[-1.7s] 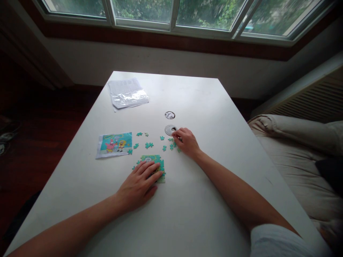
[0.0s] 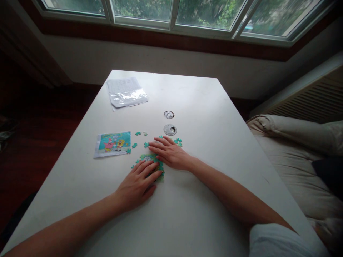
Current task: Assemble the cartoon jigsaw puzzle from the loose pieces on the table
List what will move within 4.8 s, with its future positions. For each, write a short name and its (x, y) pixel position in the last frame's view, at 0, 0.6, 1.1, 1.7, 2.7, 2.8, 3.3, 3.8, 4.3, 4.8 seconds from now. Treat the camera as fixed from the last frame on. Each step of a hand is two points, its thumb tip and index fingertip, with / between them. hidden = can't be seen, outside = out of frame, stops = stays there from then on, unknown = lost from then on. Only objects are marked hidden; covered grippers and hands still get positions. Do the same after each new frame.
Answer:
green jigsaw piece: (154, 146) (157, 148) (159, 149) stops
left hand: (154, 184)/(163, 173) (154, 184)/(163, 173) (154, 184)/(164, 173) (154, 184)/(163, 173) (153, 184)/(162, 172) (153, 184)/(162, 172) (153, 184)/(162, 172) (153, 184)/(162, 172) (154, 190)/(164, 179) (127, 147)/(128, 136)
right hand: (158, 156)/(149, 149) (162, 148)/(160, 147) (162, 149)/(158, 149) (165, 145)/(165, 147) (179, 131)/(176, 132) (180, 131)/(177, 131) (181, 130)/(178, 130) (181, 131)/(177, 131) (188, 124)/(185, 124) (190, 122)/(186, 123)

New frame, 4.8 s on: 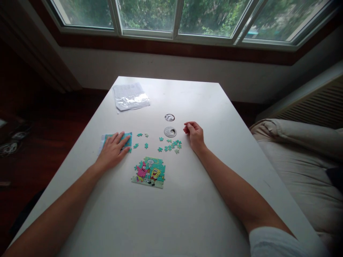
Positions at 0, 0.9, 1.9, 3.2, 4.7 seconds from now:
cartoon reference picture sheet: (116, 143) (120, 134) stops
left hand: (128, 147)/(130, 137) (135, 134)/(132, 125) (155, 150)/(161, 140) (144, 146)/(150, 144) (148, 145)/(149, 145)
right hand: (188, 125)/(186, 125) (182, 128)/(179, 130) (176, 131)/(173, 131) (179, 131)/(176, 135) (166, 146)/(164, 146)

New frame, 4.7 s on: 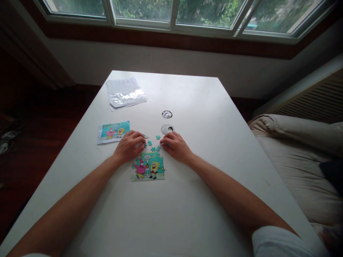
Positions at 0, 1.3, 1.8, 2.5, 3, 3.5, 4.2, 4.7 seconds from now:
green jigsaw piece: (158, 148) (158, 148) (156, 151) (155, 151) (154, 152) stops
left hand: (144, 144)/(145, 144) (151, 158)/(157, 154) (150, 153)/(150, 155) (153, 183)/(160, 174) (150, 179)/(156, 172) (150, 178)/(155, 170) stops
right hand: (163, 145)/(160, 145) (163, 143)/(161, 144) (160, 148)/(158, 147) (156, 151)/(155, 149) (157, 153)/(156, 151) (158, 152)/(156, 152) (157, 154)/(158, 155) (156, 156)/(156, 155)

